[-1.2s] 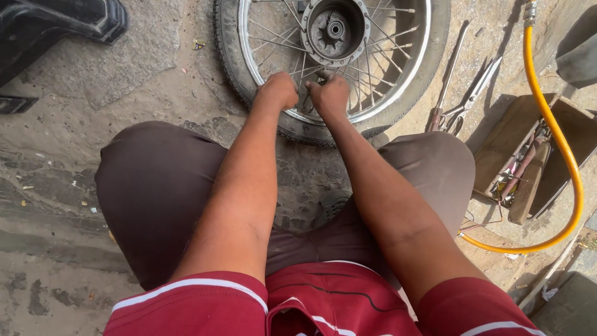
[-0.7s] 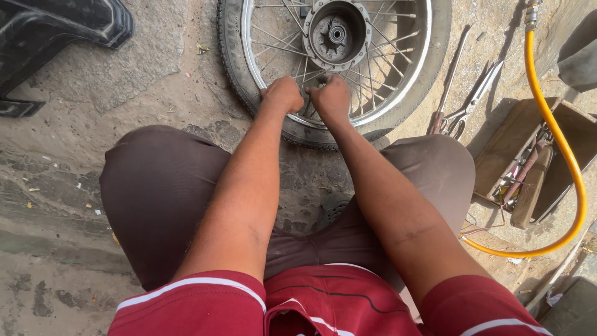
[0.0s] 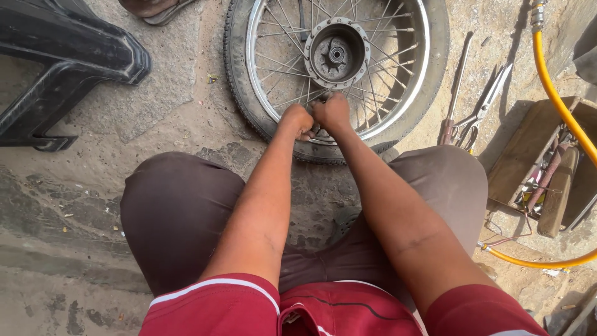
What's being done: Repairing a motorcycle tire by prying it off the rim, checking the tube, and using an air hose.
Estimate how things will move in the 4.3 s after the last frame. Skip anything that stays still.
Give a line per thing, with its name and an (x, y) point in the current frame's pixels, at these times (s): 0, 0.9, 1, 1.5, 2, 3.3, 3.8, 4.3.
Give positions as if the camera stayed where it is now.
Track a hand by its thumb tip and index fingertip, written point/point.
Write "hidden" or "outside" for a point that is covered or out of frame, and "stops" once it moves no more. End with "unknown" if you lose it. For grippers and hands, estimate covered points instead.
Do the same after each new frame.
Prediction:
small metal valve tool: (322, 99) (315, 96) (314, 95) (310, 93) hidden hidden hidden (317, 133)
left hand: (309, 123)/(311, 123) (304, 123)/(307, 118) (303, 124)/(306, 119) (304, 121)/(306, 120) (304, 124)/(304, 123) (311, 116)/(308, 113) (312, 118)/(305, 115) (326, 139)/(318, 133)
right hand: (312, 101)/(318, 104) (312, 99)/(322, 98) (316, 100)/(320, 100) (310, 101)/(313, 99) (313, 102)/(317, 101) (312, 95)/(317, 94) (321, 117)/(324, 111) (322, 152)/(332, 146)

